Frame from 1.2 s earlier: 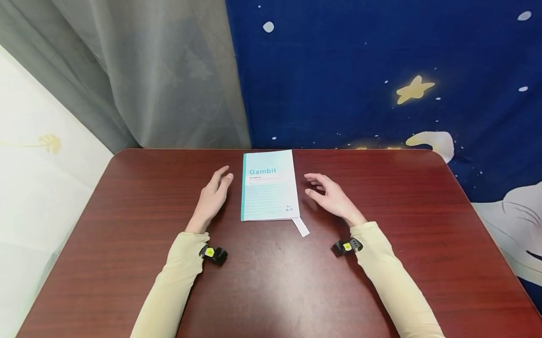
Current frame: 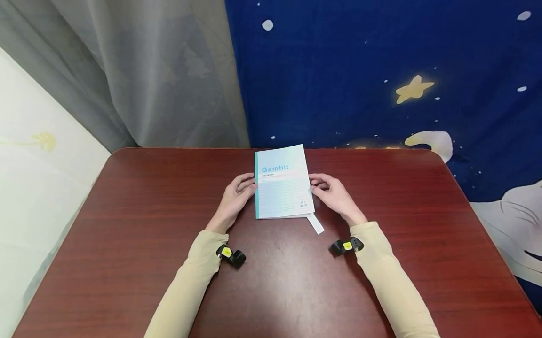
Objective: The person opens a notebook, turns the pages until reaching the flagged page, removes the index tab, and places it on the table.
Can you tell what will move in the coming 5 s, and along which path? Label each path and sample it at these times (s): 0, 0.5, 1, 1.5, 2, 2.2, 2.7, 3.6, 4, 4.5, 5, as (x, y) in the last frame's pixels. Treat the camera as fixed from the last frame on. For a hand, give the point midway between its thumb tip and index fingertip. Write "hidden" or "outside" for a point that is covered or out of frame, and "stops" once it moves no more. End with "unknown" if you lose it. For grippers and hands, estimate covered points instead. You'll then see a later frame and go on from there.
teal and white Gambit notebook: (283, 183) (282, 182) (279, 181) (277, 182) (271, 181) (267, 181) (257, 181) (255, 182) (256, 182) stops
left hand: (248, 179) (246, 177) (243, 172) (244, 153) (229, 151) (220, 152) (203, 159) (193, 174) (194, 176) (198, 178) (199, 179)
right hand: (303, 182) (300, 174) (287, 166) (261, 164) (244, 171) (248, 174) (272, 179) (295, 191) (296, 186) (297, 172) (268, 170)

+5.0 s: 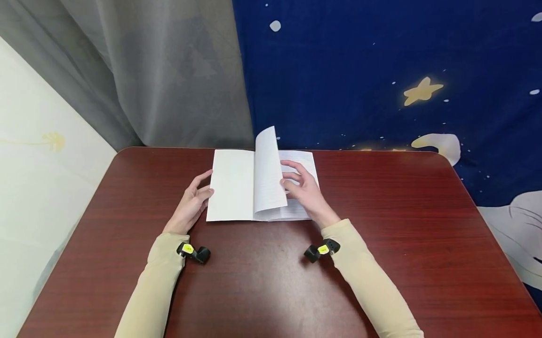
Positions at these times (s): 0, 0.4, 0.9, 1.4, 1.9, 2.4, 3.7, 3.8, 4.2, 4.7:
right hand: (274, 171) (246, 177) (228, 182) (220, 189) (228, 191) (255, 183) (307, 191) stops

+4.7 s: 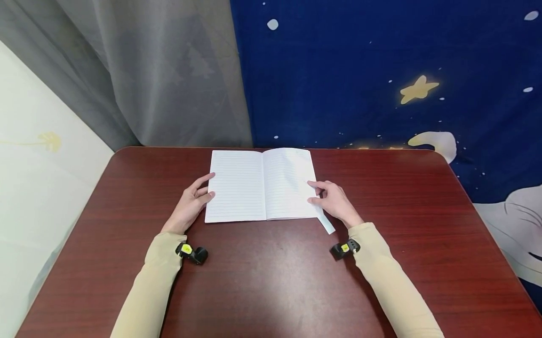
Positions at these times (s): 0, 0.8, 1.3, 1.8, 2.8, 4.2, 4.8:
right hand: (302, 192) (304, 180) (281, 174) (247, 179) (224, 194) (290, 184) (301, 188)

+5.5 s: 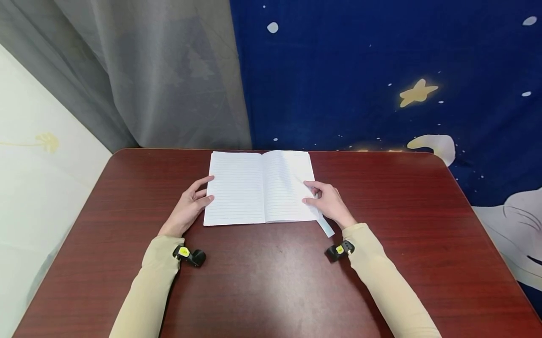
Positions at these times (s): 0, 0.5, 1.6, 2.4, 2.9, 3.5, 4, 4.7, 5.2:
right hand: (297, 192) (303, 186) (274, 175) (232, 187) (220, 192) (219, 197) (230, 195) (274, 180) (297, 180)

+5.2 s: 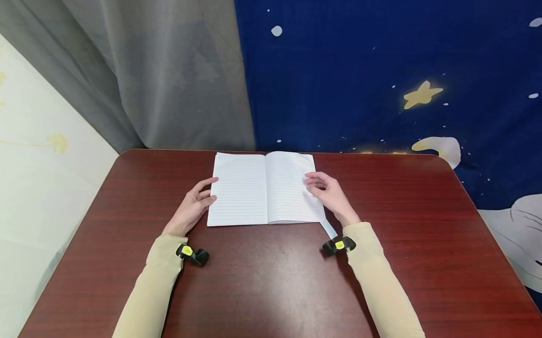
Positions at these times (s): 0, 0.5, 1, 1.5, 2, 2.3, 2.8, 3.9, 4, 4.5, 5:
right hand: (300, 182) (304, 191) (300, 194) (307, 186) (303, 180) (294, 179) (267, 180) (220, 195) (220, 196) (225, 198) (246, 189)

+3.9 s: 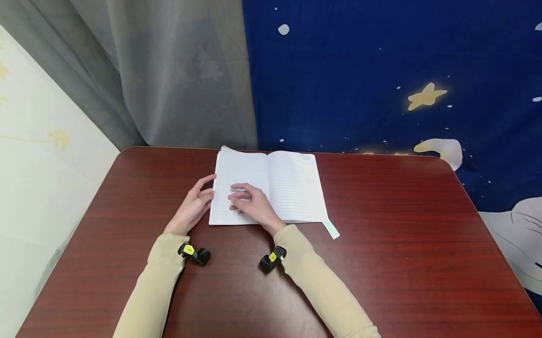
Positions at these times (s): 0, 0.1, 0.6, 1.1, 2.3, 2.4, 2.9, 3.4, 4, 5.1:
right hand: (223, 194) (222, 194) (227, 197) (249, 188) (302, 189) (303, 190) (303, 190) (305, 190) (304, 191) (310, 179)

